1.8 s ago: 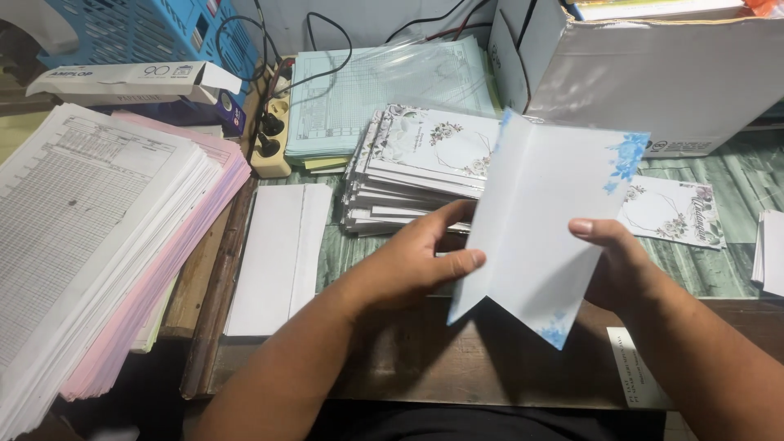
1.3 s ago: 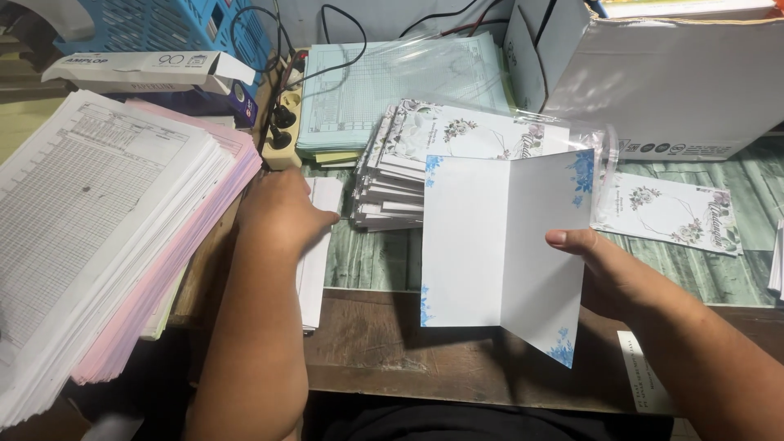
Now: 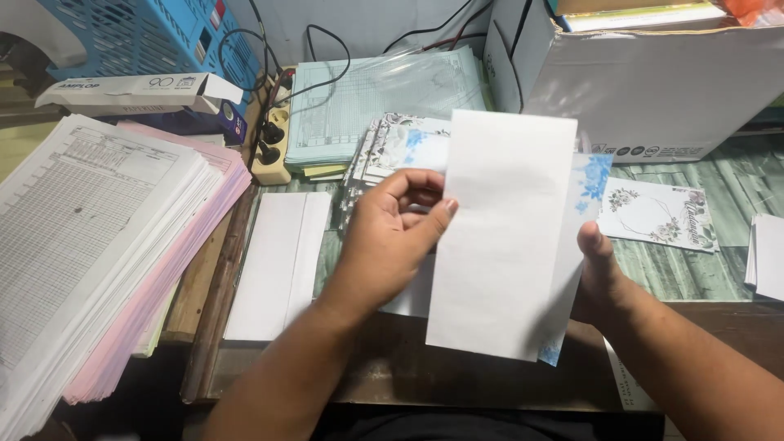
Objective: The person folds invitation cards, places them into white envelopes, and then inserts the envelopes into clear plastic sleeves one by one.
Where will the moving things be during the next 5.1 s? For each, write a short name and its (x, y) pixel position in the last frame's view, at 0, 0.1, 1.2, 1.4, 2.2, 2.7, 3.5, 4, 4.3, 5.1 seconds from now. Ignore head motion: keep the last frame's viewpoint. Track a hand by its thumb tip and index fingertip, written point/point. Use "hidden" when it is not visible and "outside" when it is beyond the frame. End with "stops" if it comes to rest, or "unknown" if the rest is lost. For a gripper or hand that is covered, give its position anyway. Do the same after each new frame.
floral invitation card: (566, 251) (501, 238) (465, 230) (463, 235) (464, 210) (469, 203) (469, 217) (467, 218) (468, 219) (582, 281)
white envelope: (502, 235) (512, 246) (511, 241) (514, 248) (521, 228) (532, 225) (533, 224) (530, 226) (531, 227) (547, 168)
left hand: (451, 206)/(447, 191) (463, 213)/(455, 192) (389, 173)/(461, 189) (393, 178)/(465, 193) (400, 194)/(492, 204) (464, 295)/(403, 220) (465, 294)/(440, 215) (429, 216)/(506, 228) (444, 226)/(513, 243) (494, 260)/(453, 284)
right hand: (587, 230)/(489, 203) (539, 239)/(504, 219) (540, 202)/(540, 159) (544, 205)/(558, 144) (560, 193)/(556, 163) (570, 190)/(581, 137) (559, 194)/(578, 131) (556, 198)/(574, 135) (558, 198)/(575, 135) (598, 265)/(568, 206)

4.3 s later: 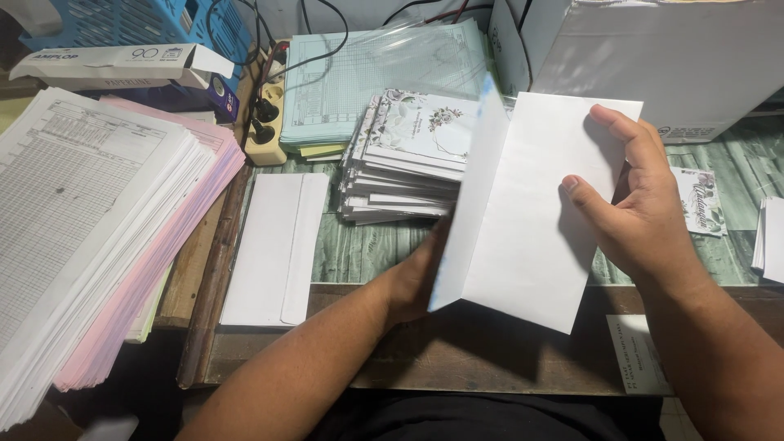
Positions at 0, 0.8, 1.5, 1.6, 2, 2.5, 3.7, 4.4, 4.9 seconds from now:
floral invitation card: (475, 202) (593, 267) (595, 306) (593, 312) (591, 309) (661, 244) (624, 341) (698, 147) (601, 137)
white envelope: (549, 211) (565, 152) (522, 256) (515, 264) (526, 250) (749, 154) (656, 303) outside outside
clear plastic sleeve: hidden hidden (440, 64) (440, 63) (423, 48) (469, 83) (486, 274) (457, 269) (501, 281)
left hand: (452, 209)/(522, 227) (505, 245)/(460, 270) (420, 84)/(419, 71) (420, 77)/(418, 73) outside (531, 140)/(518, 148) (438, 177)/(445, 163) (472, 219)/(479, 199) (491, 266)/(503, 248)
right hand: (571, 180)/(592, 113) (611, 251)/(579, 189) (593, 299)/(579, 295) (588, 304)/(600, 295) (593, 292)/(564, 288) (664, 242)/(655, 246) (620, 319)/(605, 330) (736, 138)/(735, 107) (635, 111)/(628, 71)

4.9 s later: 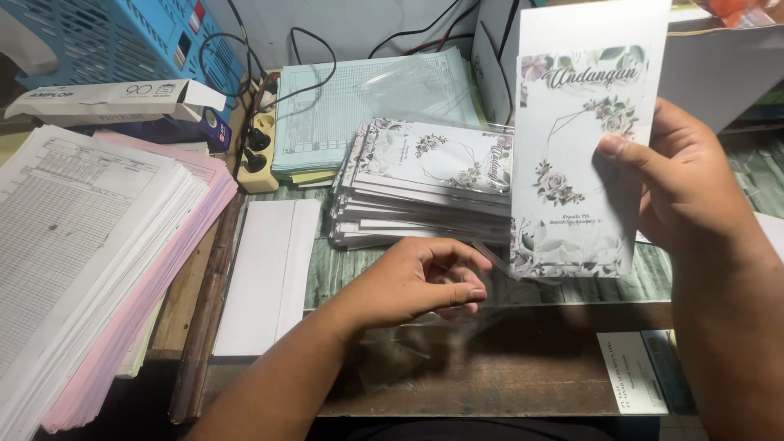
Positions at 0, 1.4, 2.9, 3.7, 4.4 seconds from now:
floral invitation card: (578, 165) (492, 237) (503, 243) (491, 239) (543, 182)
white envelope: (593, 29) (525, 160) (543, 166) (512, 134) (667, 121)
clear plastic sleeve: (490, 306) (430, 327) (532, 204) (503, 201) (586, 152)
left hand: (479, 292)/(491, 274) (461, 248)/(465, 221) (474, 237)/(447, 167) (444, 259)/(437, 250) (464, 272)/(449, 224)
right hand: (607, 143)/(599, 104) (531, 254)/(512, 215) (534, 239)/(534, 219) (534, 233)/(521, 203) (571, 213)/(560, 212)

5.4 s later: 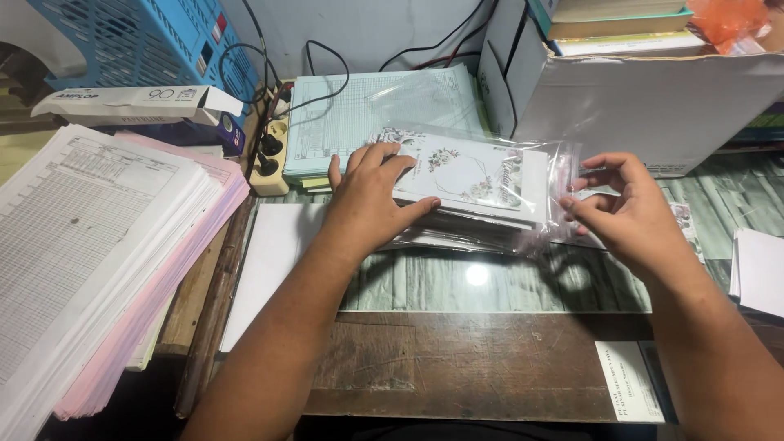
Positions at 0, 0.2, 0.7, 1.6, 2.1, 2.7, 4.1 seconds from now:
floral invitation card: (680, 229) (680, 229) (609, 226) (642, 219) (605, 254) (519, 338) (512, 342)
left hand: (436, 204)/(414, 165) (434, 203)/(412, 163) (474, 310)/(468, 278) (481, 315)/(479, 296) (503, 316)/(505, 288) (477, 285)/(487, 269) (512, 361)/(511, 249)
right hand: (568, 202)/(588, 171) (614, 196)/(613, 173) (610, 256)/(600, 193) (645, 195)/(663, 179) unknown

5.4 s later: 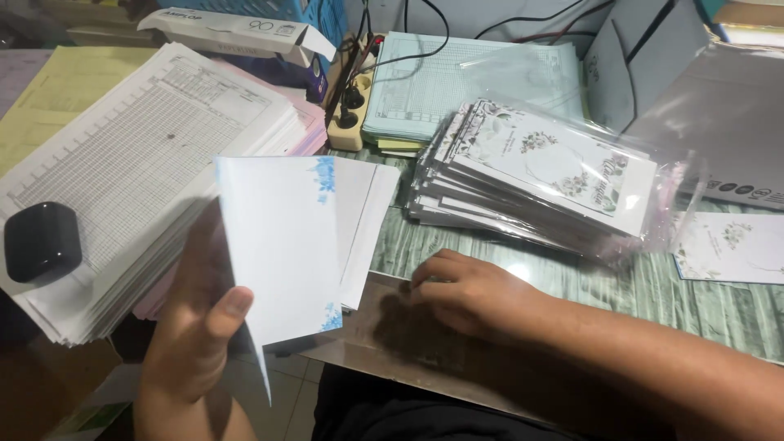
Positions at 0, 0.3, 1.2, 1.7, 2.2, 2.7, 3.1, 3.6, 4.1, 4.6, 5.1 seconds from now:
floral invitation card: (263, 251) (230, 262) (230, 268) (215, 270) (388, 240) (556, 277) (522, 253) (531, 238) (554, 230) (580, 256) (645, 323)
white envelope: (361, 227) (361, 227) (349, 223) (371, 238) (585, 271) (608, 195) (587, 218) (589, 224) (590, 125) (625, 214) (592, 225)
left hand: (254, 292)/(249, 190) (208, 299)/(202, 204) (194, 302)/(204, 218) outside/(229, 346) (350, 243)/(375, 199) (537, 206)/(571, 213) (528, 221)/(581, 222) (544, 227)/(526, 185) (551, 244)/(528, 198) (554, 262)/(560, 244) (529, 118)/(531, 106)
right hand: (429, 296)/(413, 298) (366, 280)/(338, 273) (358, 274)/(358, 282) (402, 268)/(402, 266) (645, 301)/(661, 266) (626, 306)/(630, 283) (540, 354)/(550, 294) (612, 273)/(626, 214) (606, 274)/(625, 231) (592, 281)/(605, 235) (665, 312)/(641, 266)

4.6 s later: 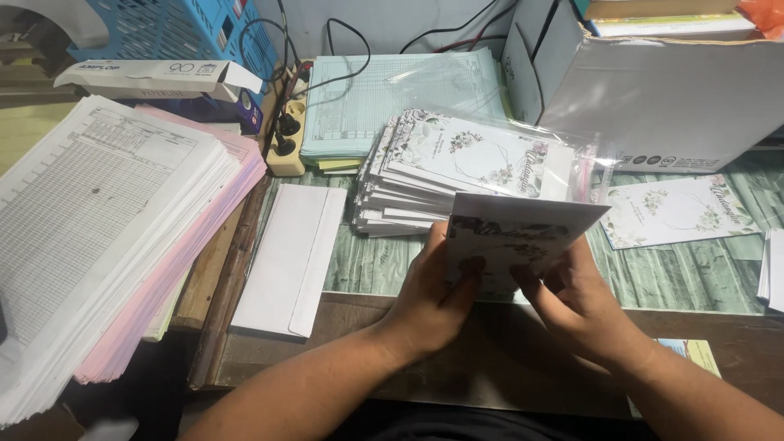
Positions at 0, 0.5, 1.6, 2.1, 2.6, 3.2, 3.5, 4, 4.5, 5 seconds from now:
floral invitation card: (505, 255) (579, 306) (574, 337) (584, 268) (609, 257) (552, 341) (556, 351) (689, 243) (611, 262) (499, 287)
white envelope: (533, 211) (518, 223) (481, 319) (617, 186) (681, 160) (546, 278) (545, 295) outside (637, 130) (498, 155)
clear plastic sleeve: hidden hidden (470, 86) (471, 24) (522, 213) (453, 288) (455, 299) (485, 318) (461, 320) (420, 322)
left hand: (478, 265)/(483, 247) (437, 134)/(437, 123) (464, 83)/(450, 74) outside (498, 256)/(499, 264) (443, 208)/(456, 202) (443, 211)/(447, 191) (466, 240)/(472, 205) (468, 249)/(464, 233) (444, 217)/(437, 197)
right hand: (521, 276)/(526, 231) (593, 293)/(569, 254) (561, 329)/(536, 313) (592, 275)/(575, 257) (619, 259)/(603, 254) (578, 333)/(546, 314) (580, 342)/(554, 328) (707, 226)/(713, 225) (630, 261)/(605, 221) (536, 276)/(505, 234)

